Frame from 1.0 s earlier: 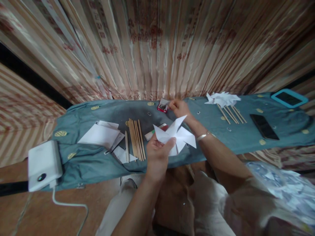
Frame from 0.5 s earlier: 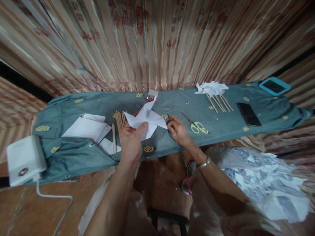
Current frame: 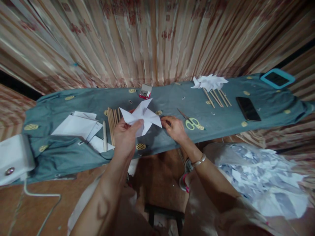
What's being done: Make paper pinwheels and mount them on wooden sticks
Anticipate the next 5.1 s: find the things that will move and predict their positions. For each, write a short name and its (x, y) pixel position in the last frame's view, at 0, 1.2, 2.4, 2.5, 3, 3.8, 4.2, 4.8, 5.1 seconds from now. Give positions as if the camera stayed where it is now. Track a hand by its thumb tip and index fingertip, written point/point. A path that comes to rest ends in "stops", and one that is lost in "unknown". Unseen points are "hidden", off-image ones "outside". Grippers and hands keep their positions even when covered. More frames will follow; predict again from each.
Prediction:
white paper pinwheel: (141, 118) (146, 121) (167, 130) (168, 130) (169, 130) (168, 131) (167, 131) stops
left hand: (145, 120)/(138, 114) (152, 124)/(144, 117) (172, 134)/(165, 122) (174, 133)/(167, 122) (177, 134)/(168, 123) (177, 136)/(169, 124) (176, 135)/(167, 123) (174, 134)/(166, 120) (173, 135)/(165, 120)
right hand: (163, 122)/(160, 122) (165, 126)/(164, 127) (173, 134)/(173, 135) (175, 134)/(174, 135) (176, 136)/(175, 135) (174, 136)/(175, 136) (173, 136)/(173, 136) (172, 134)/(172, 135) (171, 134)/(174, 129)

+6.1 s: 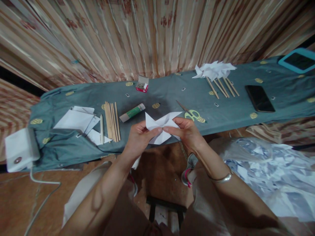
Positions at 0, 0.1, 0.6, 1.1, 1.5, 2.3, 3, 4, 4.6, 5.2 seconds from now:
white paper pinwheel: (162, 126) (162, 126) (163, 126) (163, 126) (163, 126) (162, 126) (153, 129) (157, 121) (165, 119) (158, 151)
wooden stick: hidden hidden hidden hidden hidden hidden hidden (117, 122) (108, 113) (151, 148)
left hand: (165, 129)/(161, 125) (165, 129)/(161, 125) (166, 128)/(162, 126) (165, 128)/(161, 127) (165, 128)/(161, 126) (166, 128)/(160, 123) (158, 128)/(154, 127) (115, 123)/(118, 123) (111, 118)/(112, 118) (152, 155)/(155, 159)
right hand: (162, 130)/(166, 127) (161, 131)/(166, 128) (162, 130)/(167, 129) (163, 128)/(166, 129) (163, 128)/(168, 129) (162, 128)/(163, 128) (154, 130)/(154, 128) (157, 121)/(157, 120) (166, 119)/(164, 117) (160, 151)/(158, 152)

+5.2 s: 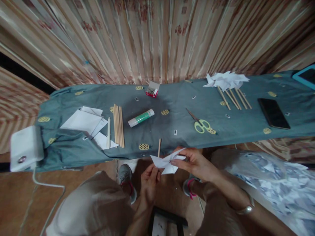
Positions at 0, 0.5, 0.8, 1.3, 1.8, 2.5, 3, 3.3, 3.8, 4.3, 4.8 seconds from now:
white paper pinwheel: (168, 162) (161, 148) (160, 146) (157, 148) (158, 144) (157, 144) (159, 144) (158, 144) (158, 141) stops
wooden stick: (158, 156) (159, 158) (159, 157) (158, 159) (158, 159) (158, 159) (158, 160) (158, 159) (158, 158) (161, 170) (163, 169)
left hand: (159, 164)/(162, 168) (158, 161)/(162, 162) (158, 160)/(162, 165) (158, 158)/(162, 168) (158, 157)/(161, 170) (157, 157)/(160, 171) (156, 160)/(160, 171) (157, 159)/(161, 170) (159, 161)/(163, 167) (162, 165)/(166, 167) (164, 165)/(167, 165)
right hand: (171, 163)/(168, 163) (166, 147)/(164, 148) (167, 145)/(165, 147) (164, 148)/(161, 149) (164, 143)/(161, 144) (165, 143)/(160, 143) (165, 144)/(161, 144) (162, 142)/(161, 143) (160, 141)/(161, 142) (158, 140)/(163, 141) (161, 140)/(164, 140)

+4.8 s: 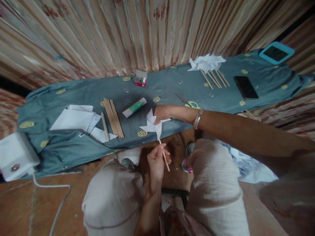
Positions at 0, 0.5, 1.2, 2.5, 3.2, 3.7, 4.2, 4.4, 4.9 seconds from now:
white paper pinwheel: (154, 125) (153, 125) (153, 124) (170, 105) (176, 95) (170, 96) (166, 94) (167, 94) (170, 93)
wooden stick: (162, 149) (162, 148) (161, 147) (185, 134) (181, 117) (171, 116) (164, 111) (163, 110) (167, 108)
small metal thumbtack: hidden hidden hidden (171, 104) (176, 95) (170, 96) (166, 94) (167, 94) (170, 93)
left hand: (163, 145)/(166, 146) (163, 144)/(166, 146) (162, 144)/(166, 147) (179, 129)/(177, 134) (178, 117)/(175, 124) (170, 118)/(169, 125) (164, 115)/(164, 119) (164, 114)/(162, 116) (166, 113)/(167, 116)
right hand: (156, 125)/(159, 124) (156, 125)/(159, 123) (156, 125)/(158, 123) (179, 97)/(175, 104) (181, 93)/(177, 97) (171, 97)/(170, 95) (168, 95)/(167, 94) (168, 95)/(169, 93) (170, 93)/(170, 94)

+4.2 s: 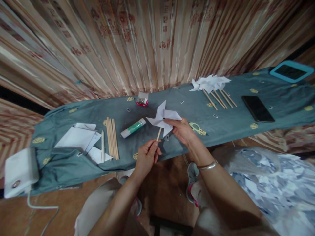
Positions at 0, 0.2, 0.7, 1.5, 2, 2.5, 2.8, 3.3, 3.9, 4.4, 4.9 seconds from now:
white paper pinwheel: (163, 119) (165, 118) (167, 117) (162, 124) (156, 133) (156, 132) (154, 132) (151, 128) stops
wooden stick: (157, 139) (157, 138) (160, 137) (147, 135) (154, 121) stops
small metal thumbtack: (163, 119) (165, 118) (167, 117) (162, 124) (155, 133) (155, 133) (154, 132) (153, 130) (152, 130) (151, 129) hidden
left hand: (160, 141)/(161, 143) (160, 139)/(160, 139) (162, 139)/(164, 140) (153, 135)/(153, 131) (154, 135)/(156, 133) (156, 135)/(155, 134) (155, 133)/(154, 133) (153, 131)/(151, 130) stops
right hand: (164, 121)/(165, 118) (165, 120)/(166, 117) (166, 118)/(167, 118) (162, 125)/(162, 121) (155, 135)/(154, 130) (155, 134)/(154, 129) (153, 135)/(154, 129) (164, 123)/(166, 123) (152, 131)/(154, 131) (152, 128)/(155, 131) (163, 126)/(163, 127)

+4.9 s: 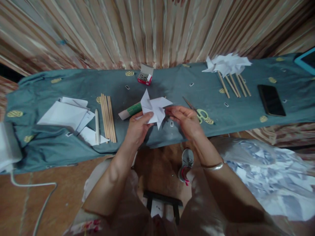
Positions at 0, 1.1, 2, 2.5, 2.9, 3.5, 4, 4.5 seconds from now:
white paper pinwheel: (155, 109) (156, 114) (157, 115) (158, 113) (158, 114) (159, 114) (144, 108) (148, 110)
left hand: (155, 114)/(152, 112) (157, 117)/(155, 118) (159, 117)/(157, 119) (158, 117)/(157, 114) (159, 117)/(157, 114) (159, 115)/(155, 113) (145, 111)/(142, 109) (149, 114)/(145, 111)
right hand: (170, 110)/(168, 110) (161, 121)/(162, 122) (160, 122)/(163, 126) (164, 118)/(161, 119) (162, 119)/(162, 119) (164, 116)/(165, 118) (175, 115)/(174, 116) (168, 123)/(166, 124)

